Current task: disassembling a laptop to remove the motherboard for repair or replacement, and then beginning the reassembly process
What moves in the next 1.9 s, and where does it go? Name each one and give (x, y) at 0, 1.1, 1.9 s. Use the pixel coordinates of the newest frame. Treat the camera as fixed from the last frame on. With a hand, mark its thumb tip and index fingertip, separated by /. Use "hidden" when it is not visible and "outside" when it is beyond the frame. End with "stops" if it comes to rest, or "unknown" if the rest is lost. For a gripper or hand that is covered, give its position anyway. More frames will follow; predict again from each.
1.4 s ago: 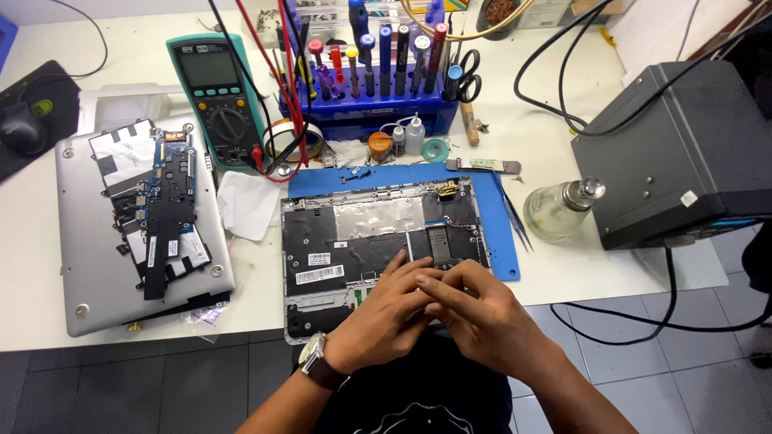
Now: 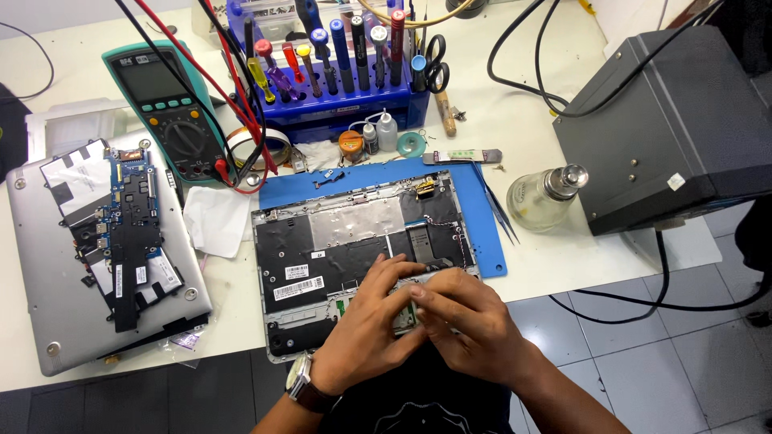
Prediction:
left hand: (432, 321)/(431, 287) (420, 313)/(426, 292) (425, 321)/(424, 270)
right hand: (422, 310)/(411, 292) (421, 311)/(414, 294) (406, 310)/(399, 291)

